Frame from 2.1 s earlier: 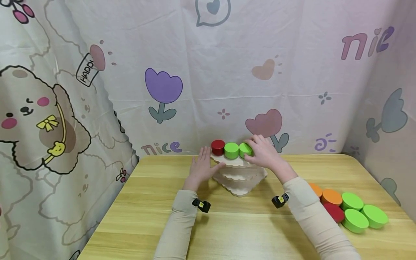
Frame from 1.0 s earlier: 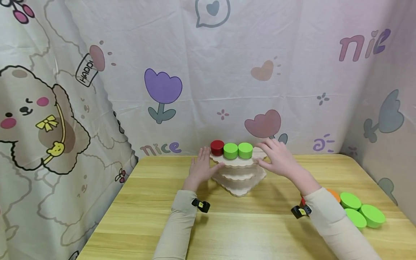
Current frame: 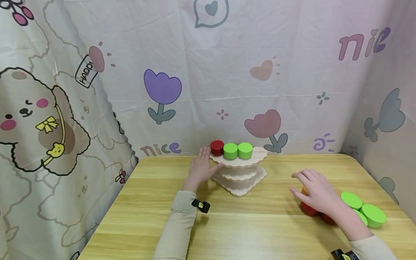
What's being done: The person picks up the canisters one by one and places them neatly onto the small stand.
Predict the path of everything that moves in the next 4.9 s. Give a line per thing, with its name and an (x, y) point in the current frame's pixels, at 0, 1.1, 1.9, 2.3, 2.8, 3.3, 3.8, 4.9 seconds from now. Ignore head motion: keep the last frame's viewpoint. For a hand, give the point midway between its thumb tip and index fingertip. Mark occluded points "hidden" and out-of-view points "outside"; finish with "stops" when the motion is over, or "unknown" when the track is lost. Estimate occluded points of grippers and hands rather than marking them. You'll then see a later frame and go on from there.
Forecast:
red round canister: (309, 207) (311, 205) (309, 206) (304, 204) (295, 197) (287, 185) (278, 170) (264, 148)
right hand: (290, 186) (304, 207) (303, 208) (298, 206) (289, 198) (281, 186) (274, 171) (258, 150)

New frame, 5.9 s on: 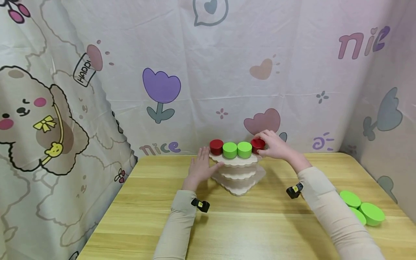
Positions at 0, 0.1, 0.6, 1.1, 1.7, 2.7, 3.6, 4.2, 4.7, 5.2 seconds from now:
red round canister: (326, 213) (326, 213) (326, 213) (326, 213) (326, 213) (331, 212) (328, 212) (314, 205) (292, 198) (272, 193)
right hand: (254, 146) (254, 146) (261, 149) (276, 160) (296, 184) (322, 211) (320, 213) (308, 206) (287, 200) (266, 196)

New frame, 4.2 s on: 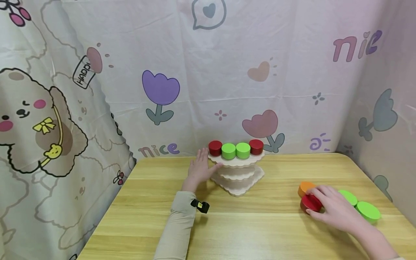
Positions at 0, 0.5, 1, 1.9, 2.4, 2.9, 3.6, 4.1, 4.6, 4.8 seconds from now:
red round canister: (311, 204) (290, 197) (271, 193) (243, 184) (235, 179) (230, 178) (228, 173) stops
right hand: (305, 206) (285, 199) (265, 195) (237, 185) (228, 181) (225, 180) (222, 178) (222, 175) (224, 176) (229, 177)

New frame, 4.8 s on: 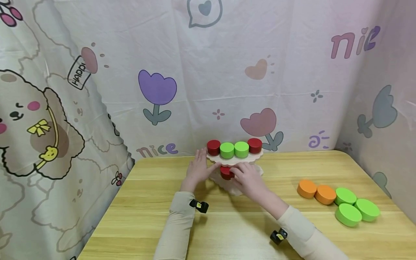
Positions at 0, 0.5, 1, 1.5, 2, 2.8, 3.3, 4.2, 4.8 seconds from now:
green round canister: (348, 214) (348, 214) (348, 214) (348, 214) (348, 214) (347, 214) (342, 213) (318, 207) (298, 199)
right hand: (227, 177) (249, 176) (281, 181) (313, 191) (331, 200) (341, 210) (335, 211) (310, 207) (290, 200)

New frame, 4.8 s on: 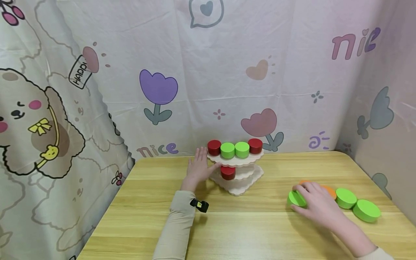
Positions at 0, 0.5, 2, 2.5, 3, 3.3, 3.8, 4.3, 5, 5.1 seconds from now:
green round canister: (298, 199) (281, 192) (245, 175) (243, 174) stops
right hand: (290, 201) (274, 194) (238, 177) (237, 179) (235, 178) (234, 178) (234, 175) (238, 175) (273, 177) (279, 178)

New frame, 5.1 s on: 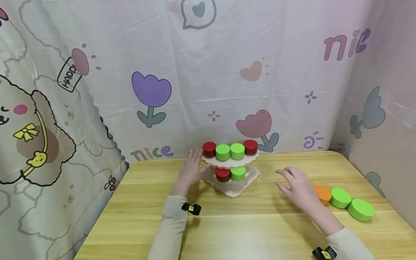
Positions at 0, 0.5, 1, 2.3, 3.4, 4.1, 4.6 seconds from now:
orange round canister: (303, 189) (303, 189) (302, 189) (274, 190) (231, 198) (217, 195) (214, 194)
right hand: (274, 179) (291, 184) (296, 188) (268, 193) (224, 200) (210, 196) (207, 195)

